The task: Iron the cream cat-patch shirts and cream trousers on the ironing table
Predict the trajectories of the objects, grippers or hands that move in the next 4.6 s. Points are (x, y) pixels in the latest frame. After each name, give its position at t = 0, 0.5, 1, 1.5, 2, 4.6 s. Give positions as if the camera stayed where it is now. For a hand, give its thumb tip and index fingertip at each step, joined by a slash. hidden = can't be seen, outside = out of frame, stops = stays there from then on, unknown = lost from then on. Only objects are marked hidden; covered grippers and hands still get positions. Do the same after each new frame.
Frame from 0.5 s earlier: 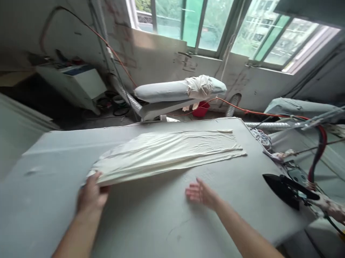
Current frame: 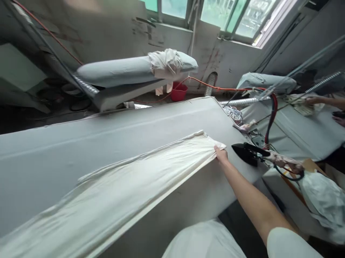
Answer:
cream trousers: (116, 193) (142, 200) (162, 196) (153, 201) (145, 213) (159, 211)
right hand: (214, 147)/(214, 149) (222, 157)/(222, 158) (227, 160)/(227, 161) (219, 156)/(215, 152) (229, 148)/(224, 144) (250, 149)/(249, 144)

